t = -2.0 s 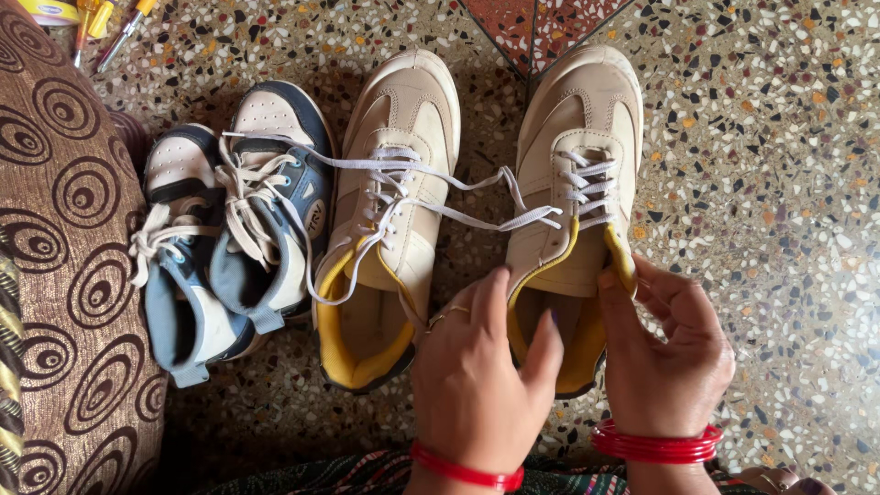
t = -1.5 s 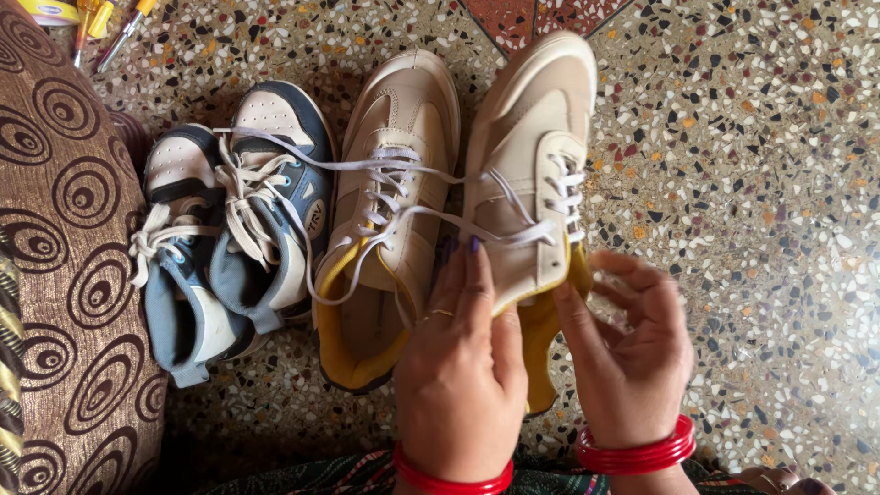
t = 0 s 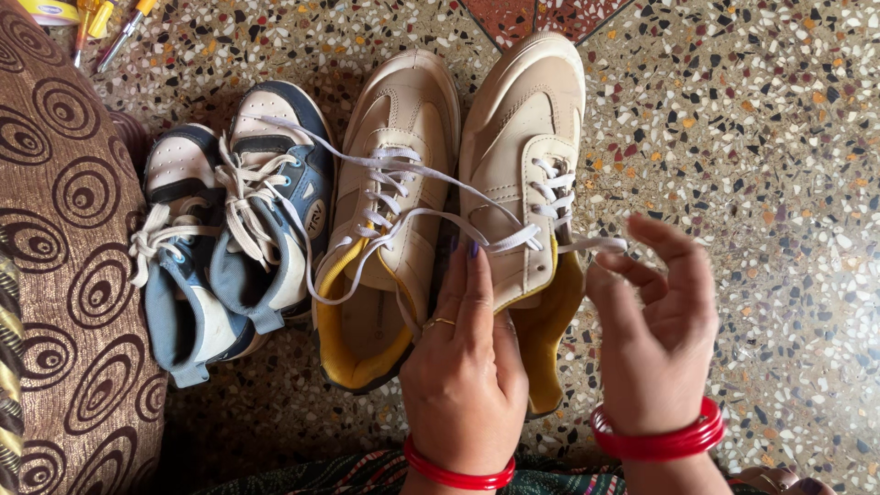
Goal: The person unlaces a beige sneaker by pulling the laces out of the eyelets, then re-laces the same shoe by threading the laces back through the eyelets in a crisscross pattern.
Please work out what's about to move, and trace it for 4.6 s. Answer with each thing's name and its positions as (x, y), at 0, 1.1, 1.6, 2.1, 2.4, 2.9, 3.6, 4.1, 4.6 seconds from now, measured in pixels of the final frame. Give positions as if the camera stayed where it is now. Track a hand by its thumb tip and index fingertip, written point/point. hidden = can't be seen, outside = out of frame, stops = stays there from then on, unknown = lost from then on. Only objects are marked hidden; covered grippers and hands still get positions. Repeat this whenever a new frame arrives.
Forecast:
beige sneaker with yellow lining: (523, 213) (521, 213) (523, 213) (524, 213) (522, 213) (529, 213) (527, 213) (530, 213) (550, 220)
white shoelace: (550, 220) (549, 220) (551, 220) (551, 223) (549, 223) (556, 217) (557, 217) (560, 223) (580, 222)
right hand: (595, 270)/(615, 239) (609, 265)/(636, 234) (547, 283)/(566, 257) (637, 247)/(650, 254) (618, 254)/(628, 247) (580, 274)/(584, 262) (573, 287)/(581, 249) (615, 258)/(625, 251) (667, 270)/(668, 276)

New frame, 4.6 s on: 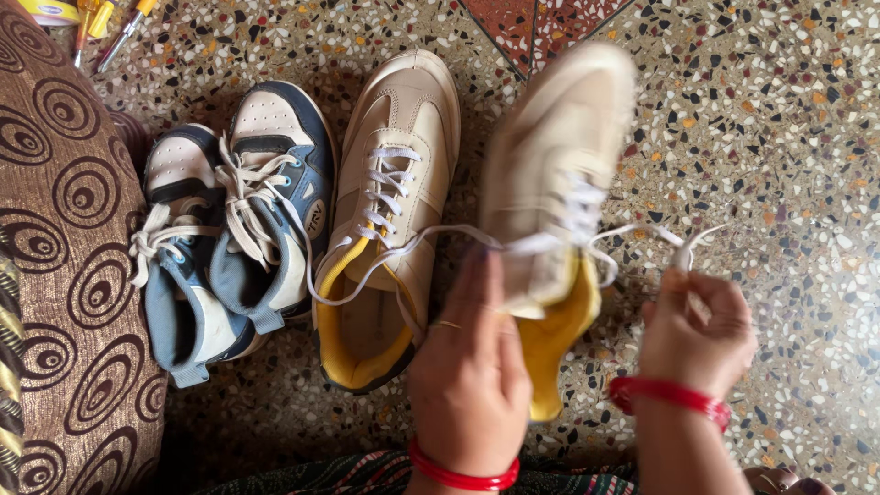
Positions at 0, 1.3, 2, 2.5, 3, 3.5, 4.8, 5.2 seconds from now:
beige sneaker with yellow lining: (550, 220) (537, 233) (545, 226) (546, 226) (541, 233) (536, 246) (534, 241) (526, 248)
white shoelace: (580, 223) (547, 212) (548, 202) (549, 202) (543, 212) (540, 218) (538, 218) (532, 227)
left hand: (502, 319)/(482, 251) (541, 281)/(548, 249) (530, 257)/(535, 222) (548, 269)/(553, 224) (539, 269)/(538, 244) (521, 238)/(514, 220) (543, 282)/(525, 266) (470, 277)/(445, 272)
right hand: (667, 271)/(669, 276) (589, 290)/(604, 270) (568, 286)/(589, 269) (564, 285)/(586, 270) (565, 297)/(583, 276) (571, 290)/(592, 275) stops

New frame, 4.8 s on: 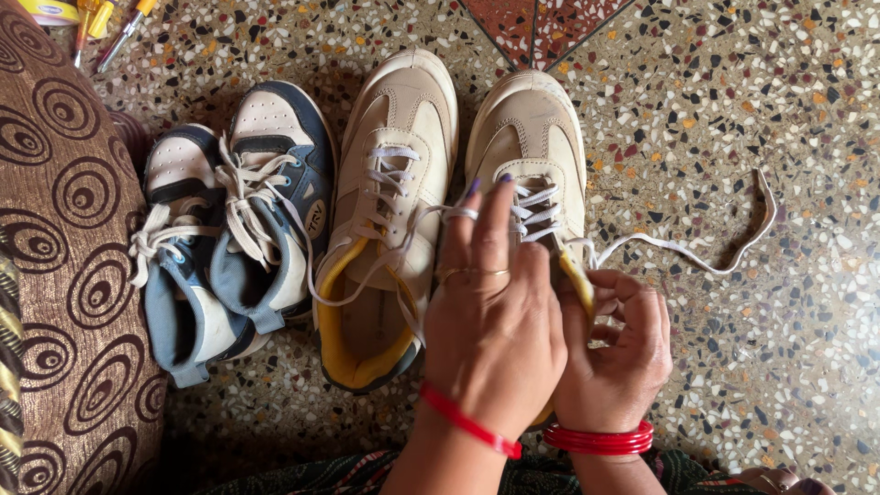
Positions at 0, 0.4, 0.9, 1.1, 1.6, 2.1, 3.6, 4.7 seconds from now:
beige sneaker with yellow lining: (533, 241) (525, 247) (531, 245) (533, 245) (528, 247) (530, 240) (567, 241) (535, 240)
white shoelace: (536, 217) (530, 227) (539, 220) (540, 220) (530, 234) (533, 220) (547, 214) (532, 219)
left hand: (542, 282)/(524, 266) (468, 276)/(444, 271) (538, 264)/(532, 236) (548, 271)/(534, 265) (407, 270)/(399, 256) (529, 261)/(527, 252) (528, 278)/(532, 251) (534, 278)/(527, 236)
right hand: (569, 291)/(590, 275) (567, 288)/(589, 272) (567, 301)/(586, 273) (569, 299)/(586, 275) (570, 288)/(590, 285) (561, 292)/(584, 284) (573, 302)/(595, 284) (562, 283)/(577, 258)

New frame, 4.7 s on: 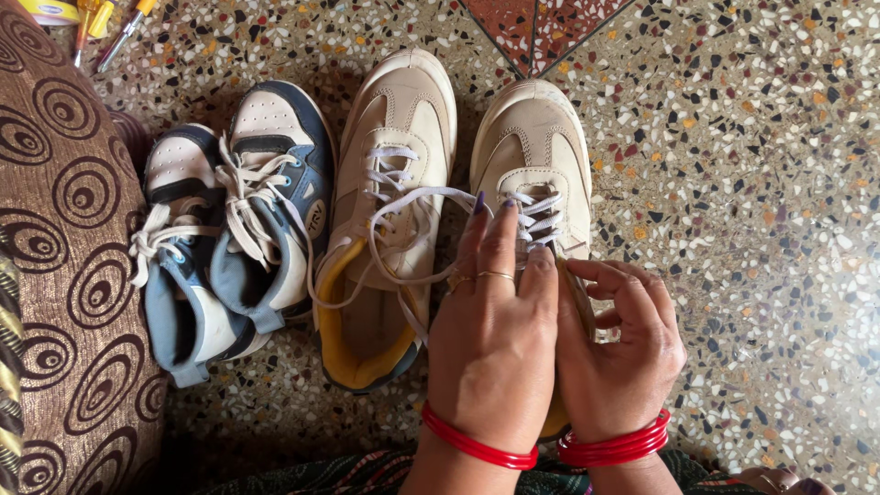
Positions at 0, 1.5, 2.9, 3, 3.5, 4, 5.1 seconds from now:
beige sneaker with yellow lining: (536, 241) (524, 260) (513, 274) (513, 274) (515, 264) (516, 264) (520, 275)
white shoelace: (533, 220) (520, 232) (528, 238) (528, 238) (522, 229) (523, 236) (527, 243)
left hand: (535, 280)/(528, 237) (502, 281)/(503, 268) (432, 258)/(406, 207) (458, 277)/(442, 241) (487, 326)/(461, 325) (474, 325)/(471, 298) (473, 324)/(457, 303)
right hand: (563, 284)/(578, 259) (552, 271)/(564, 253) (843, 204)/(848, 162) (754, 229)/(765, 185) (513, 295)/(510, 253) (514, 281)/(515, 267) (580, 265)/(559, 232)

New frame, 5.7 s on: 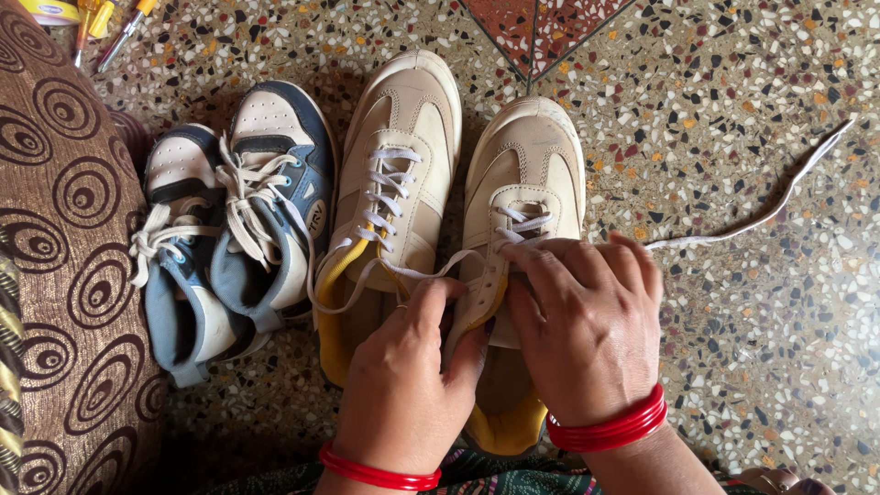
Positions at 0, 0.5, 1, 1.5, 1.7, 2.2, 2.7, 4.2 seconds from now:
beige sneaker with yellow lining: (517, 264) (515, 261) (516, 264) (508, 255) (497, 234) (500, 233) (493, 250) (503, 241)
white shoelace: (525, 230) (531, 231) (533, 220) (526, 216) (525, 214) (543, 231) (521, 227) (546, 227)
left hand: (479, 327)/(461, 292) (454, 313)/(458, 262) (473, 324)/(466, 265) (501, 304)/(493, 272) (510, 298)/(502, 270) (532, 304)/(524, 286) (496, 327)/(456, 243) (475, 304)/(433, 218)
right hand: (517, 277)/(513, 241) (680, 188)/(698, 167) (529, 264)/(534, 234) (530, 264)/(533, 240) (542, 259)/(544, 247) (609, 258)/(622, 223) (535, 275)/(536, 249) (667, 233)/(684, 234)

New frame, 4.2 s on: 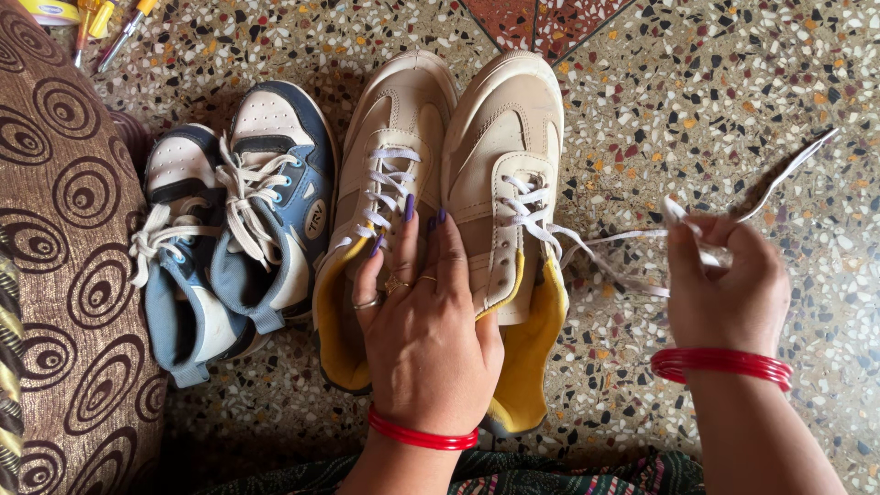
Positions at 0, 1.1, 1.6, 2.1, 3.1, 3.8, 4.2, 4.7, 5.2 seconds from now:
beige sneaker with yellow lining: (509, 241) (529, 256) stops
left hand: (480, 304)/(439, 217) (539, 255)/(515, 247) (527, 259)/(528, 228) (86, 186)/(134, 145) (519, 262)/(548, 224) (523, 271)/(547, 229) (527, 271)/(544, 231) (525, 274)/(541, 238) (523, 227)/(515, 226)
right hand: (672, 233)/(690, 234) (554, 330)/(564, 285) (611, 295)/(584, 277) (655, 281)/(631, 267) (548, 303)/(573, 256) (572, 290)/(583, 262) (567, 291)/(582, 261) (567, 290)/(579, 261) (577, 287)/(585, 268)

